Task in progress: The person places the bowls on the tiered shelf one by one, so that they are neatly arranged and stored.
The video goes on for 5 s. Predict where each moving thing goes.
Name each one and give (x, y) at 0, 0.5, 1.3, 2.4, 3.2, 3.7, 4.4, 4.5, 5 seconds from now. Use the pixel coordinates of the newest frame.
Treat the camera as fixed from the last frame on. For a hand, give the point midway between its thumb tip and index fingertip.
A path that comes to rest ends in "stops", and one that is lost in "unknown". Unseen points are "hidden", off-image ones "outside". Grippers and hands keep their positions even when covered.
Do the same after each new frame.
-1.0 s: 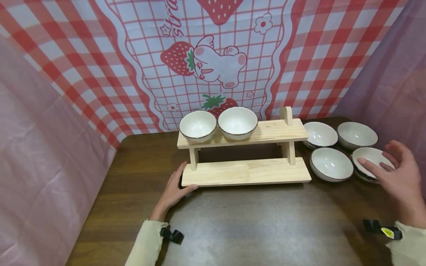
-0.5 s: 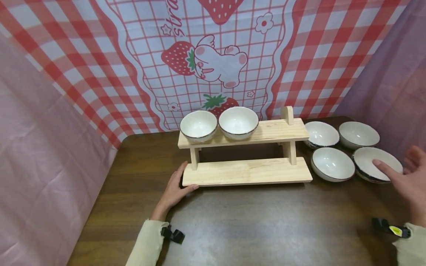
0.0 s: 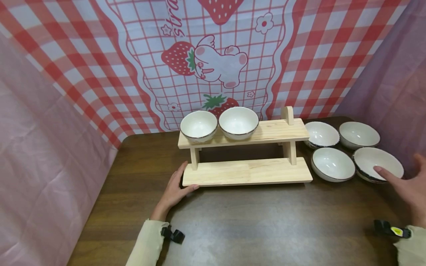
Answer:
white bowl with blue patterned rim: (377, 164) (377, 164) (376, 165) (379, 165) (385, 160) (385, 153) (382, 145) (379, 143) (368, 136)
right hand: (400, 161) (392, 166) (379, 167) (385, 167) (391, 161) (390, 154) (385, 145) (383, 143) (371, 137)

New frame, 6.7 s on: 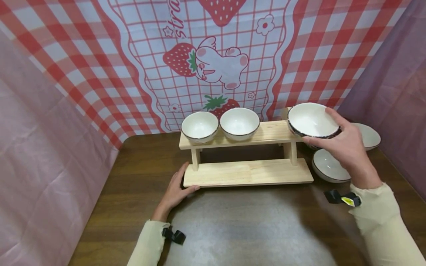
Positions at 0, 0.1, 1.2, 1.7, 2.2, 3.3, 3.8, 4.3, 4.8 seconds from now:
white bowl with blue patterned rim: (313, 122) (310, 122) (288, 121) (283, 121) stops
right hand: (318, 123) (315, 123) (293, 121) (289, 121) (288, 121) (292, 120) (306, 114) (321, 117) (338, 127)

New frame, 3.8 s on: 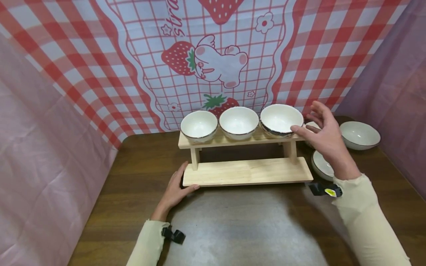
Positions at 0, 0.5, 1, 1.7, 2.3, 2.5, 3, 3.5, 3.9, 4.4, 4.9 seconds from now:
right hand: (306, 113) (321, 116) (338, 126) (350, 143) (345, 157) (341, 159) (336, 165) (336, 165) (337, 164) (338, 164) (341, 163)

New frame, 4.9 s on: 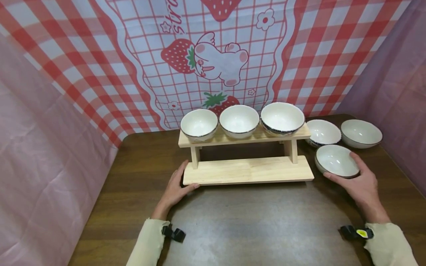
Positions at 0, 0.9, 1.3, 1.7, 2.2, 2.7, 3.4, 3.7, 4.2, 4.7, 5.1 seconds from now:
pale bowl with thin brown rim: (337, 162) (337, 159) (331, 160) (321, 161) (307, 161) (291, 162) (271, 163) (262, 163) (248, 164) (234, 164) (224, 165)
right hand: (342, 162) (343, 158) (336, 160) (326, 161) (312, 161) (296, 162) (276, 163) (267, 163) (253, 164) (240, 165) (229, 166)

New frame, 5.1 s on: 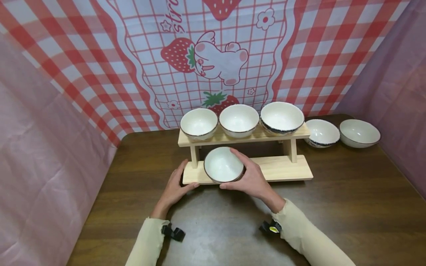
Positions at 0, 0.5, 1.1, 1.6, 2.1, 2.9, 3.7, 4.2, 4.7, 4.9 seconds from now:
pale bowl with thin brown rim: (224, 165) (214, 167) (206, 169) (204, 168) stops
right hand: (229, 166) (219, 167) (212, 168) (210, 167) (208, 166) (209, 165) (230, 164) (253, 163) (273, 162) (282, 162)

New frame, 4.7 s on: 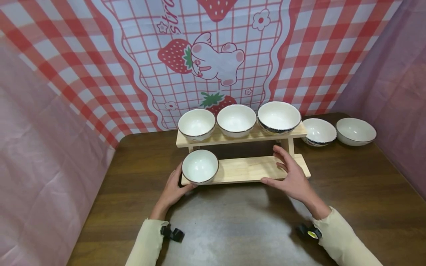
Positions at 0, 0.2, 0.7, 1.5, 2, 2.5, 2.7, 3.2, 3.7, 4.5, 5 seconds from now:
right hand: (270, 161) (279, 161) (304, 157) (346, 147) (363, 139) (372, 134) (372, 133) (370, 131) (365, 134) (360, 133) (357, 132)

